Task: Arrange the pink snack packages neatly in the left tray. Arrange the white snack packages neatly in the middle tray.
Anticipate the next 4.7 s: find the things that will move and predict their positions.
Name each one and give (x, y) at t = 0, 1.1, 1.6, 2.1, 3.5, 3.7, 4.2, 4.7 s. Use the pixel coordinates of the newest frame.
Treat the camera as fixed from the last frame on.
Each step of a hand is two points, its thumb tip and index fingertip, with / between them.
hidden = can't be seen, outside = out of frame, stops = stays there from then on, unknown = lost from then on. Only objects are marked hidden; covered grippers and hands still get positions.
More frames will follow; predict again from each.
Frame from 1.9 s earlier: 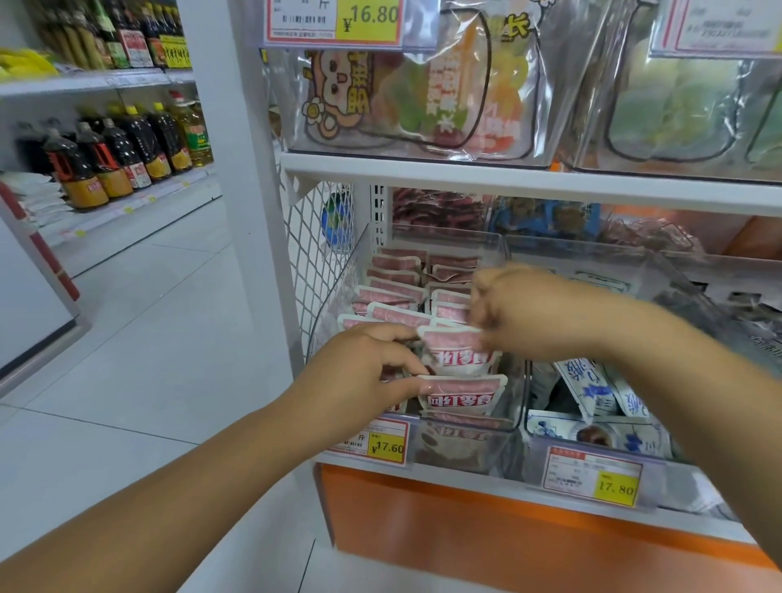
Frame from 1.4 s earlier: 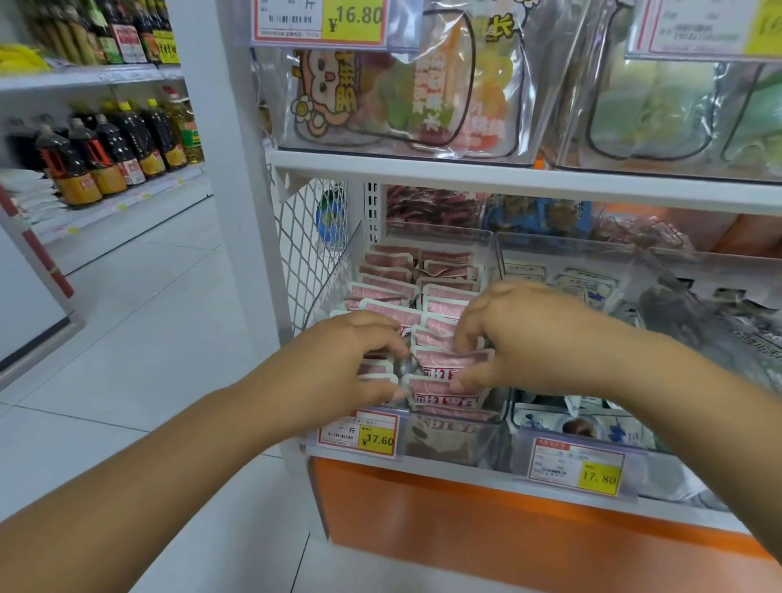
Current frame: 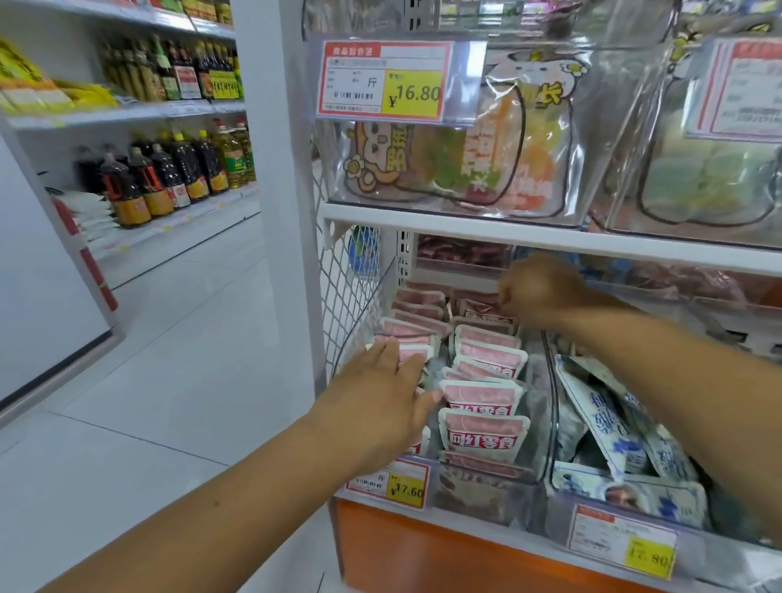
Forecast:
white and blue plum snack package: (629, 410) (629, 410) (629, 410) (629, 410) (696, 398) (702, 440) (560, 370) (570, 390)
white and blue plum snack package: (599, 422) (599, 422) (599, 422) (599, 422) (599, 422) (600, 421) (603, 420) (656, 392)
left hand: (435, 387)/(425, 345) (430, 406)/(432, 358) (437, 438)/(451, 377) (503, 455)/(513, 384) (669, 413)/(671, 386) (713, 447)/(714, 417) (564, 360)/(574, 338) (578, 384)/(578, 350)
right hand: (504, 303)/(505, 310) (472, 415)/(458, 371) (480, 447)/(465, 390) (678, 389)/(632, 357) outside/(731, 348) (723, 424)/(718, 400) (627, 461)/(602, 392) (678, 376)/(677, 329)

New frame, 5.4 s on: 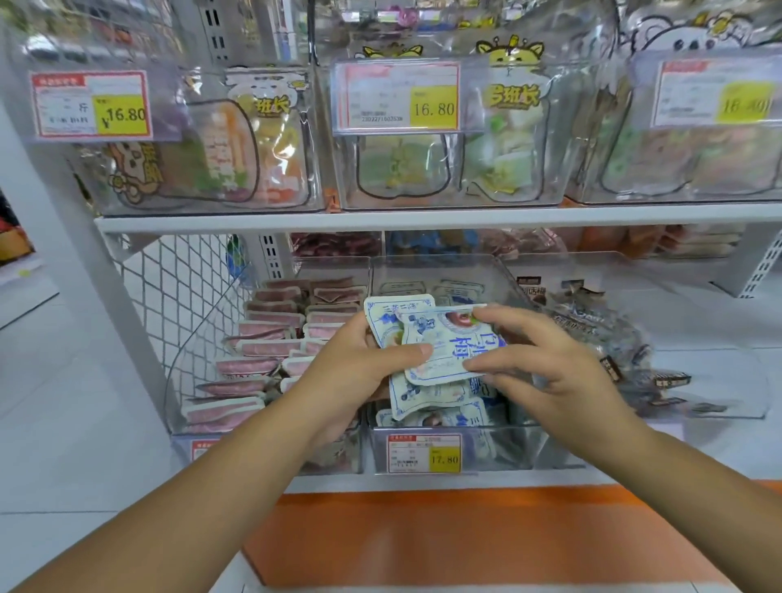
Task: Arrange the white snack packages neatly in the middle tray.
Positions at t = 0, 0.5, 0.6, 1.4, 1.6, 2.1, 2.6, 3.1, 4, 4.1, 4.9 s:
white and blue plum snack package: (393, 328) (412, 335) (413, 330) (501, 349) (498, 329) (448, 356) (441, 349) (431, 380) (434, 374) stops
white and blue plum snack package: (450, 344) (462, 360) (451, 355) (456, 361) (464, 388) (445, 398) (426, 407) (418, 413) stops
white and blue plum snack package: hidden hidden hidden hidden hidden hidden (421, 296) (421, 296) (430, 308) (434, 305) (460, 302)
left hand: (432, 346)/(420, 317) (441, 380)/(432, 323) (450, 374)/(434, 313) (447, 373)/(454, 316) (451, 409)/(467, 356) (446, 410)/(439, 352) (412, 426)/(418, 384) (412, 413)/(403, 359) (424, 386)/(419, 346) (426, 359)/(411, 307) (430, 334)/(414, 277)
right hand: (477, 370)/(462, 365) (467, 356)/(461, 294) (457, 351)/(445, 285) (486, 317)/(487, 321) (497, 297)/(496, 298) (443, 395)/(437, 343) (453, 330)/(439, 331) (435, 382)/(414, 386) (436, 312)/(446, 295) (444, 297)/(454, 280) (478, 300)/(475, 297)

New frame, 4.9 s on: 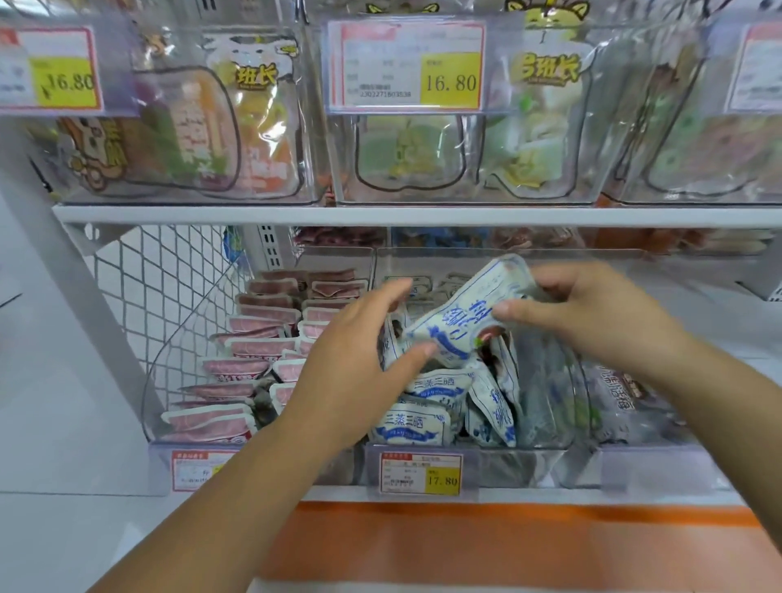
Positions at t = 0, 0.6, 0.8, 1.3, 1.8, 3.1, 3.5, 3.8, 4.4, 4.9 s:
white and blue plum snack package: (470, 312) (488, 400) (500, 435) (492, 434) (489, 429) (489, 429) hidden hidden hidden hidden
white and blue plum snack package: hidden (514, 353) (514, 353) (533, 357) (519, 354) (522, 367) (484, 356) (454, 329) (449, 331) (447, 327)
white and blue plum snack package: hidden hidden hidden hidden hidden (536, 310) (503, 309) (455, 281) stops
left hand: (434, 343)/(418, 278) (478, 370)/(490, 366) (501, 411)/(509, 410) (497, 415)/(490, 407) (491, 377)/(479, 316) (530, 408)/(510, 333) (473, 374)/(466, 324) (454, 349)/(441, 307) (448, 350)/(436, 306) (444, 352)/(434, 311)
right hand: (491, 307)/(486, 302) (554, 319)/(543, 304) (542, 379)/(524, 374) (545, 329)/(545, 327) (531, 338)/(525, 338) (533, 339)/(525, 316) (532, 354)/(529, 335) (496, 409)/(450, 416) (498, 434)/(440, 437) (502, 433)/(454, 426)

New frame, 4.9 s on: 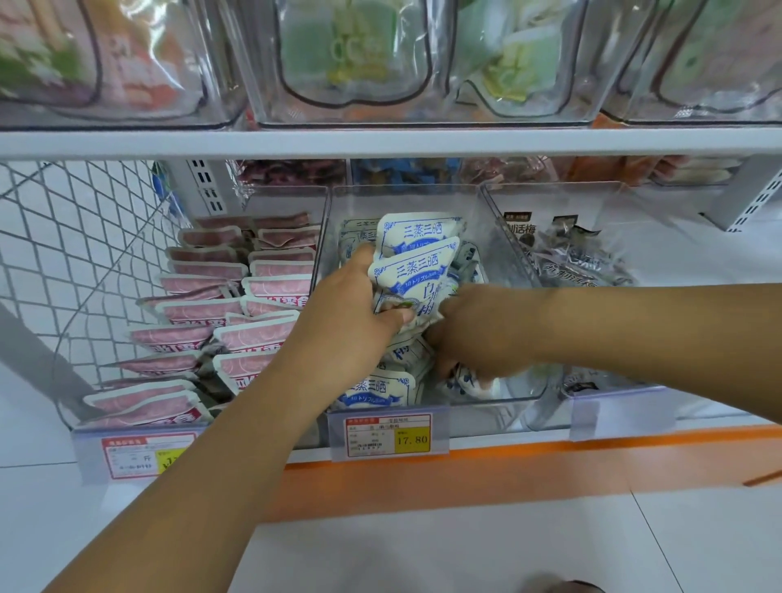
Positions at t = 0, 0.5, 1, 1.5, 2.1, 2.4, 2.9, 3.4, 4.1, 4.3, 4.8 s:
white and blue plum snack package: (413, 284) (460, 325) (501, 390) stops
white and blue plum snack package: (418, 235) (477, 275) (480, 352) stops
white and blue plum snack package: hidden hidden (475, 307) (453, 284) (461, 282) (479, 283) (440, 238) (388, 262) (362, 259) (368, 256) (437, 300)
white and blue plum snack package: hidden hidden hidden hidden (486, 287) (530, 292) (502, 292) (503, 264) (430, 273) (450, 270) (523, 262)
left hand: (412, 307)/(399, 262) (445, 356)/(440, 300) (448, 362)/(454, 315) (478, 343)/(451, 267) (452, 293)/(449, 268) (467, 326)/(441, 260) (393, 241)/(385, 255) (351, 240)/(363, 235) (409, 289)/(391, 243) (415, 283)/(399, 235) (439, 265)/(454, 243)
right hand: (473, 385)/(424, 380) (490, 280)/(469, 277) (487, 302)/(449, 290) (464, 294)/(445, 277) (465, 301)/(487, 272) (505, 253)/(507, 237) (491, 277)/(488, 226) (532, 247)/(518, 211) (446, 320)/(437, 280) (466, 278)/(499, 242) (546, 270)/(543, 205)

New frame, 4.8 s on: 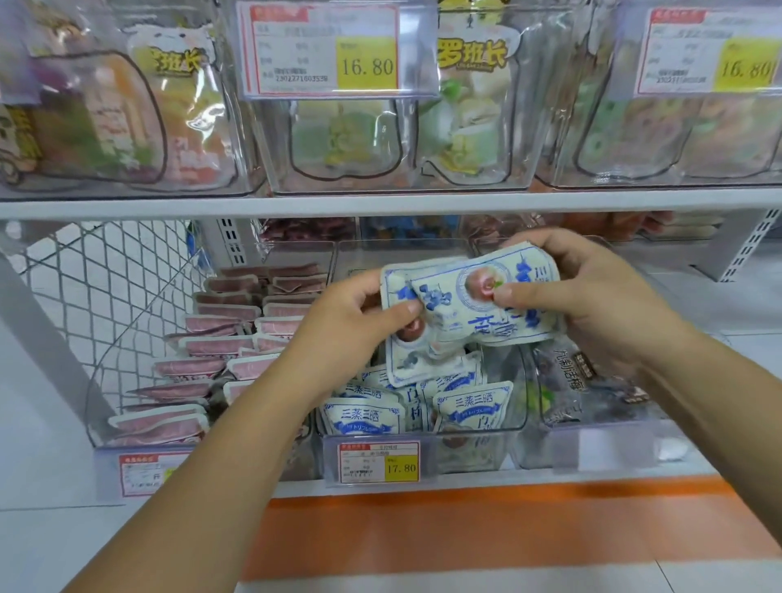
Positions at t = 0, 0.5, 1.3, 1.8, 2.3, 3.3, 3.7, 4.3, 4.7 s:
white and blue plum snack package: (415, 330) (389, 311) (446, 383) (455, 378) (460, 371) stops
white and blue plum snack package: (486, 297) (476, 393) (510, 372) (469, 405) (463, 399) stops
white and blue plum snack package: hidden hidden hidden hidden (413, 349) (423, 322) (408, 317) (367, 408) (361, 411)
left hand: (420, 303)/(431, 283) (385, 288)/(390, 268) (449, 394)/(444, 378) (436, 378)/(442, 378) (423, 356)/(423, 310) (385, 307)/(399, 301) (387, 314)/(366, 313) (359, 380)/(364, 357) (365, 372)/(372, 339)
right hand: (504, 303)/(501, 251) (463, 391)/(475, 372) (520, 391)/(516, 349) (481, 395)/(460, 377) (472, 318)/(455, 314) (420, 308)/(416, 290) (426, 341)/(428, 307) (367, 403)/(351, 364) (367, 415)/(363, 413)

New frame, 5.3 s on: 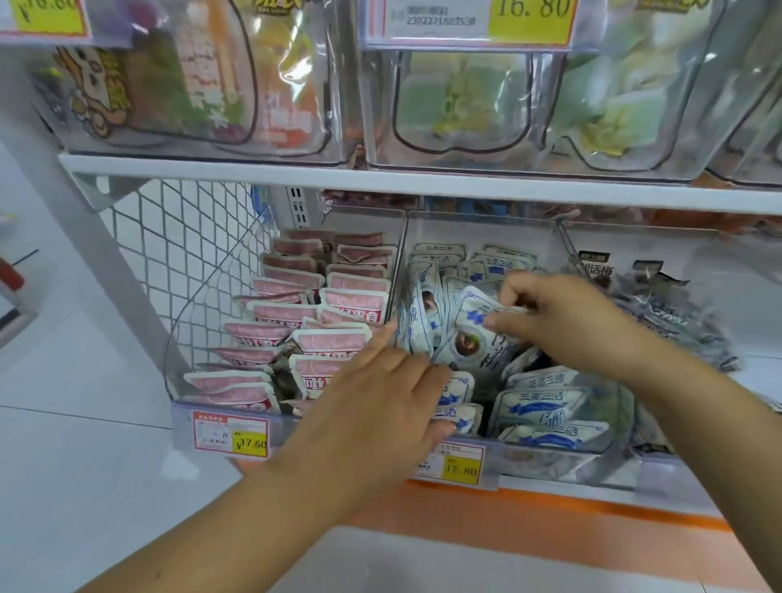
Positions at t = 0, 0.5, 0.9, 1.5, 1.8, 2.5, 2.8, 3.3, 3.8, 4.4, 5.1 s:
white and blue plum snack package: (481, 333) (458, 357) (449, 371) (433, 393) (433, 393) (433, 393) (433, 393) (433, 393) (426, 395) (418, 397) (404, 394)
white and blue plum snack package: (428, 312) (428, 312) (424, 315) (446, 303) (457, 311) (310, 281) (323, 285) (341, 285) (447, 277) (485, 316) (454, 344)
white and blue plum snack package: hidden hidden hidden hidden hidden (416, 305) (418, 313) (450, 326) (467, 346) (493, 367) (456, 379)
left hand: (450, 421)/(431, 376) (425, 426)/(451, 377) (464, 410)/(456, 357) (448, 350)/(436, 308) (461, 331)/(419, 258) (316, 301)/(313, 276) (328, 310)/(325, 276) (352, 293)/(352, 268) (462, 358)/(456, 296) (443, 428)/(433, 395) (433, 400)/(408, 358)
right hand: (482, 319)/(510, 322) (445, 362)/(452, 363) (454, 307)/(424, 308) (486, 320)/(457, 292) (478, 336)/(494, 316) (387, 325)/(421, 339) (420, 312)/(433, 316) (477, 315)/(463, 288) (448, 373)/(437, 305) (475, 398)/(481, 325) (445, 396)/(446, 344)

